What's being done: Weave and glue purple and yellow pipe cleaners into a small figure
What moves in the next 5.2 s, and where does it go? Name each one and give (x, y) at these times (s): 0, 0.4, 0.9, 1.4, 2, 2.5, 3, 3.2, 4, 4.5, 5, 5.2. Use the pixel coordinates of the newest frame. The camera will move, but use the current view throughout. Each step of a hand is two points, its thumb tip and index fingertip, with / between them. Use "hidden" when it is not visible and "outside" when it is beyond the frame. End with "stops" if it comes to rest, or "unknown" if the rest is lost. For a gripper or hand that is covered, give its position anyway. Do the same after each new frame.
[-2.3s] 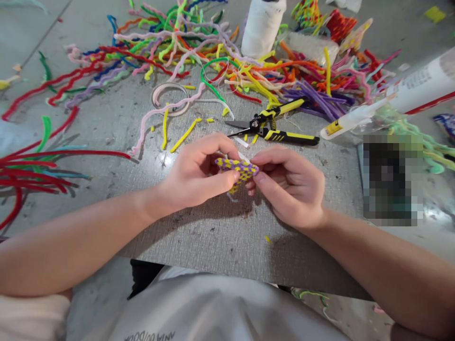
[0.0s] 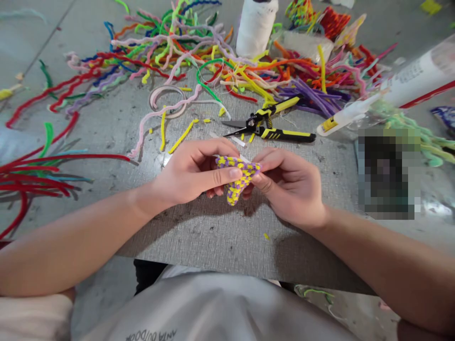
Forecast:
purple and yellow woven pipe cleaner figure: (239, 175) (240, 177) (240, 168) (245, 153) (250, 153) (250, 153) (245, 153) (245, 153) (248, 150) (247, 155) stops
left hand: (256, 178)/(238, 173) (253, 184)/(238, 174) (252, 176)/(239, 163) (242, 154)/(235, 148) (247, 168)/(238, 163) (247, 165)/(245, 154) (240, 154)/(241, 149) (237, 157)/(244, 152) (244, 162)/(243, 146) (244, 166)/(238, 154) (243, 165)/(238, 151) (245, 166)/(242, 154)
right hand: (249, 182)/(258, 180) (246, 197)/(259, 186) (249, 173)/(253, 170) (256, 155)/(254, 154) (232, 173)/(243, 166) (236, 171)/(239, 164) (240, 171)/(251, 148) (241, 171)/(250, 149) (252, 161)/(247, 146) (249, 165)/(243, 149) (240, 169)/(239, 154) (240, 169)/(238, 153)

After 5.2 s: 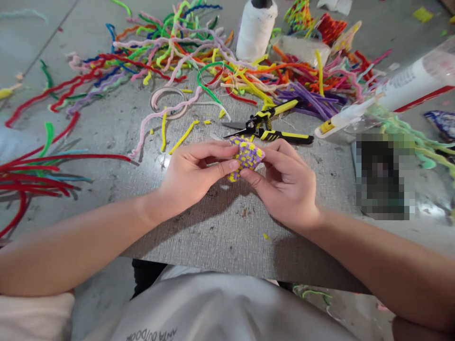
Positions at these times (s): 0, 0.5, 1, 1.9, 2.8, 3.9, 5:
purple and yellow woven pipe cleaner figure: (247, 155) (250, 150) (253, 152) (245, 148) (246, 153) (244, 164) (247, 172)
left hand: (245, 167)/(242, 155) (244, 163)/(245, 145) (245, 167)/(249, 154) (240, 153)/(230, 145) (240, 156)/(237, 144) (244, 171)/(236, 156) (239, 185)/(251, 162)
right hand: (240, 170)/(238, 155) (242, 164)/(245, 155) (237, 175)/(243, 152) (247, 162)/(243, 150) (240, 171)/(250, 153) (246, 173)/(242, 157) (246, 180)/(253, 173)

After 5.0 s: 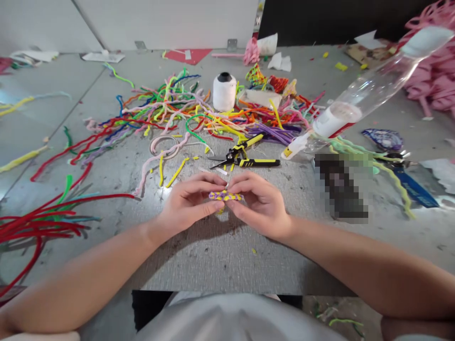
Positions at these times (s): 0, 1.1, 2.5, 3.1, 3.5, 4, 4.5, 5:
purple and yellow woven pipe cleaner figure: (225, 198) (223, 204) (228, 213) (224, 202) (226, 211) (224, 205) (224, 213) (223, 207)
left hand: (222, 209)/(225, 191) (221, 217)/(222, 201) (228, 223)/(228, 215) (225, 211)/(224, 206) (228, 219)/(228, 215) (224, 213)/(222, 208) (227, 220)/(224, 217) (223, 215)/(220, 209)
right hand: (227, 204)/(229, 199) (228, 211)/(229, 198) (229, 217)/(229, 215) (230, 211)/(228, 203) (231, 213)/(229, 218) (227, 211)/(228, 207) (228, 217)/(230, 213) (231, 210)/(233, 213)

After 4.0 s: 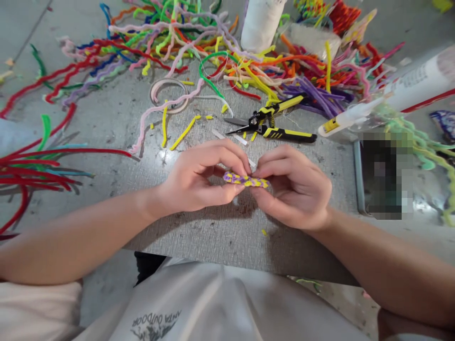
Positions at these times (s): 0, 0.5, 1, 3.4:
purple and yellow woven pipe cleaner figure: (245, 181) (246, 191) (245, 182) (249, 202)
glue bottle with yellow label: (346, 118) (346, 118) (346, 118) (337, 203)
left hand: (244, 190)/(243, 184) (249, 200)/(247, 197) (245, 193)/(243, 185) (250, 212)/(250, 204)
right hand: (247, 188)/(251, 184) (250, 196)/(254, 191) (251, 187)/(257, 192) (317, 208)/(324, 196)

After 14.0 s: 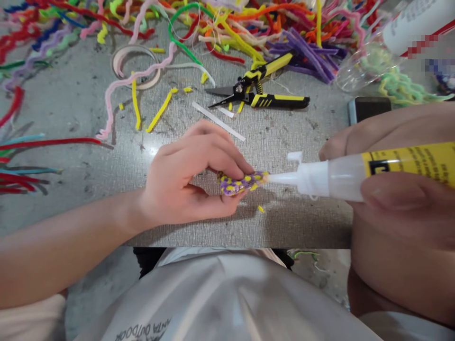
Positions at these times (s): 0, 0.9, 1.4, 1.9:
purple and yellow woven pipe cleaner figure: (242, 183) (241, 178) (236, 172) (227, 163)
left hand: (252, 199)/(243, 192) (253, 192)/(234, 185) (256, 200)/(229, 177) (248, 178)/(226, 163)

